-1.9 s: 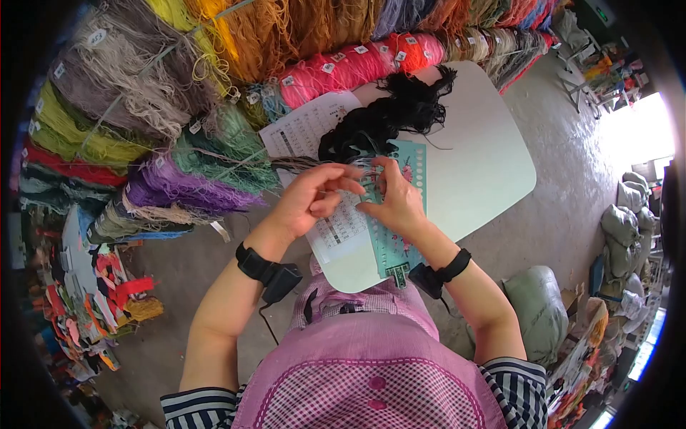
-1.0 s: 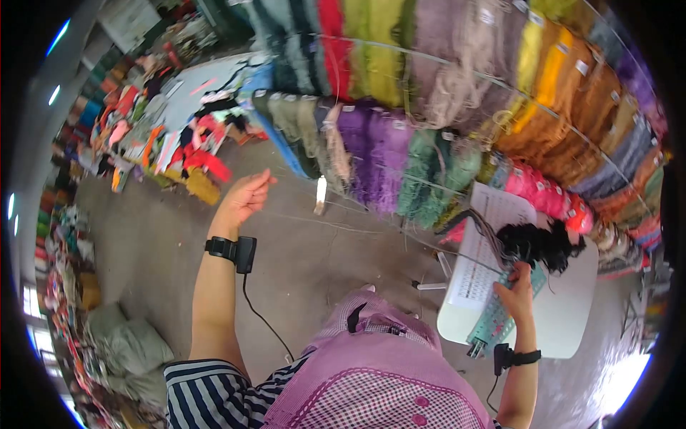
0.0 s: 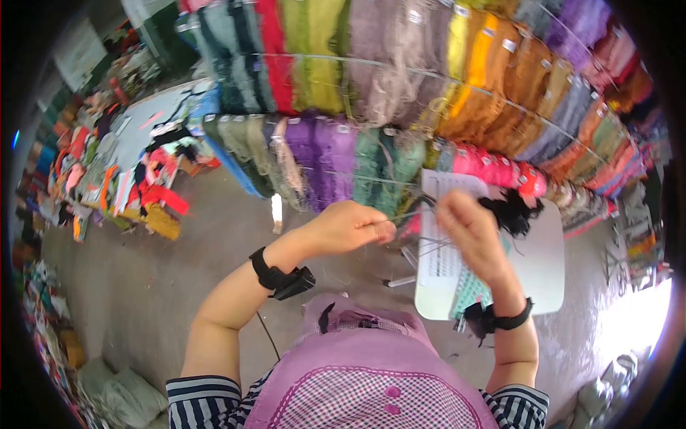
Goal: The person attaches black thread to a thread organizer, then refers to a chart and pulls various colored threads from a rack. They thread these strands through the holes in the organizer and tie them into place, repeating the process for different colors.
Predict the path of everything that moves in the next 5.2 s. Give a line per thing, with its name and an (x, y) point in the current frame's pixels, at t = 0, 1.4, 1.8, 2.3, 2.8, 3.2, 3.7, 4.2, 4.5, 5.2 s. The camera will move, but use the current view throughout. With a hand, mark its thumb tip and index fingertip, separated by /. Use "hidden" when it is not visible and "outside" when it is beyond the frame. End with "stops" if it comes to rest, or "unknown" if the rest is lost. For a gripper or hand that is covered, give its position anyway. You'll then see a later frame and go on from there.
gray thread strand: (413, 214) (468, 257) (469, 258) (464, 256) (445, 241) (440, 239) stops
gray-green thread strand: hidden hidden hidden hidden hidden hidden (245, 30) (251, 47) (383, 166) (509, 274)
left hand: (380, 230)/(388, 224) (484, 254)/(484, 255) (484, 253)/(482, 255) (481, 238)/(487, 240) (417, 182)/(411, 194) (248, 42)/(241, 35) (235, 16)/(238, 17) (247, 33)/(251, 34) (353, 148)/(358, 142) (425, 220)/(424, 223)
right hand: (444, 214)/(448, 218) (484, 261)/(489, 257) (482, 263)/(489, 256) (478, 264)/(489, 254) (475, 267)/(488, 254) (477, 262)/(487, 250) (466, 250)/(472, 240) (451, 249)/(455, 243) (425, 197)/(420, 193) (591, 304)/(588, 305)

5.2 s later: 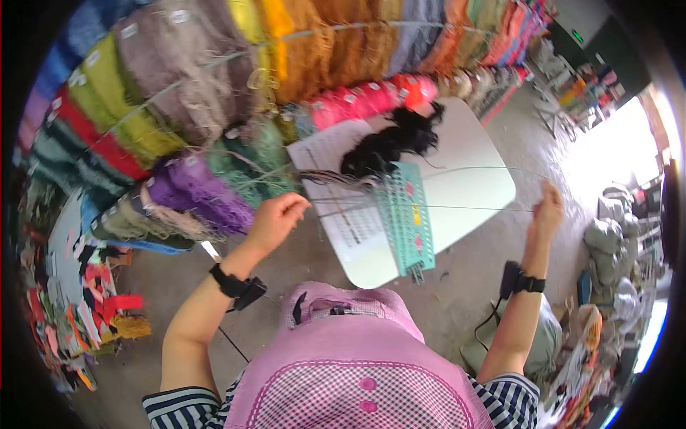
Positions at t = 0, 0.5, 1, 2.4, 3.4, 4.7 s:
teal thread organizer cards with clip: (407, 218) (407, 218) (410, 219) (405, 224) (413, 223) (388, 223)
gray-green thread strand: (429, 207) (423, 196) (401, 197) (345, 216) (365, 214) hidden
left hand: (305, 204)/(308, 205) (393, 199)/(395, 197) (401, 195)/(402, 195) (239, 185)/(238, 191) (363, 205)/(363, 172) (140, 225)/(138, 221)
right hand: (548, 185)/(545, 188) (460, 194)/(459, 190) (408, 202)/(411, 196) (399, 218)/(408, 199) (414, 230)/(430, 213) (386, 213)/(392, 185)

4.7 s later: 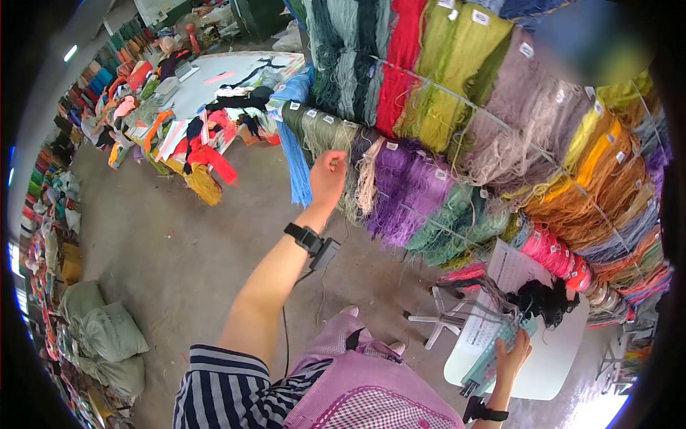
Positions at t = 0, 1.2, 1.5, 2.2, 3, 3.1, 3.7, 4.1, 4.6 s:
pale beige thread strand: (341, 161) (351, 189) (366, 229) (370, 203) (378, 209) (379, 210) (483, 271) (544, 367) (540, 383)
left hand: (347, 162)/(347, 156) (357, 202)/(355, 203) (382, 284)/(380, 281) (353, 179)/(353, 181) (374, 208)/(382, 210) (372, 207)/(380, 210) (430, 253)/(427, 253) (500, 309)/(492, 311) (536, 321)/(537, 314)
right hand: (501, 344)/(521, 330) (442, 288)/(444, 281) (383, 225)/(376, 229) (382, 223)/(378, 226) (387, 215)/(381, 219) (388, 215)/(383, 219) (541, 302)/(541, 303) (598, 404)/(596, 405) (590, 380)/(587, 381)

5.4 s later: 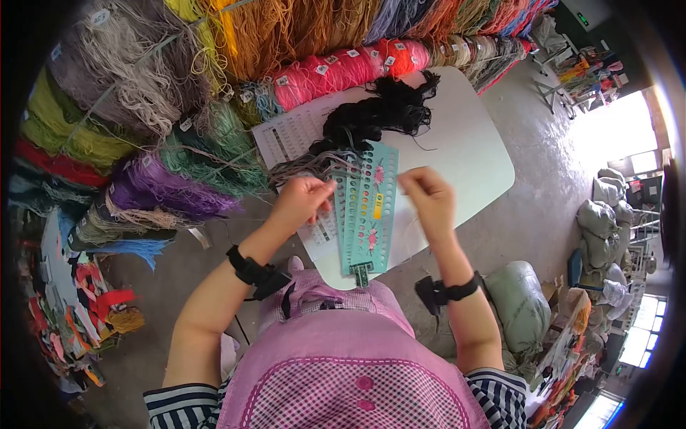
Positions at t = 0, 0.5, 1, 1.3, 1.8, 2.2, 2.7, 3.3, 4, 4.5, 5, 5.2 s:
teal thread organizer cards with clip: (367, 209) (366, 210) (366, 210) (367, 215) (362, 220) (346, 228) (346, 228) (346, 228) (346, 228) (348, 230) (356, 223) (356, 222)
pale beige thread strand: (364, 179) (341, 182) (334, 186) (347, 193) (229, 196) (227, 218) (278, 211) (363, 220) (392, 212) (337, 200) (342, 199) (327, 199)
left hand: (332, 184)/(331, 195) (337, 191)/(343, 183) (314, 174)/(324, 175) (344, 201)/(344, 196) (133, 193)/(153, 188) (172, 195)/(220, 179) (209, 202)/(209, 172) (242, 189)/(243, 194) (309, 203)/(317, 201) (330, 206)/(337, 203) (337, 202)/(339, 203) (309, 195)/(315, 193)
right hand: (405, 180)/(404, 180) (350, 191)/(354, 180) (343, 207)/(353, 181) (342, 204)/(357, 170) (335, 213)/(344, 178) (233, 219)/(238, 207) (352, 195)/(356, 203) (540, 269)/(544, 271) (498, 220)/(498, 212) (339, 213)/(346, 200) (344, 215)/(353, 197) (342, 219)/(352, 196)

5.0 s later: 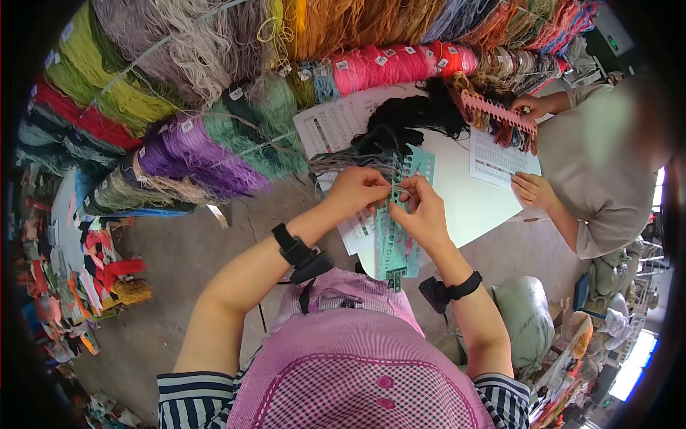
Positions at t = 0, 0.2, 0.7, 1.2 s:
pale beige thread strand: (392, 189) (378, 187) (376, 183) (235, 215)
left hand: (387, 192)/(388, 193) (363, 180)/(368, 180) (364, 194)/(355, 195) (140, 199)/(135, 200)

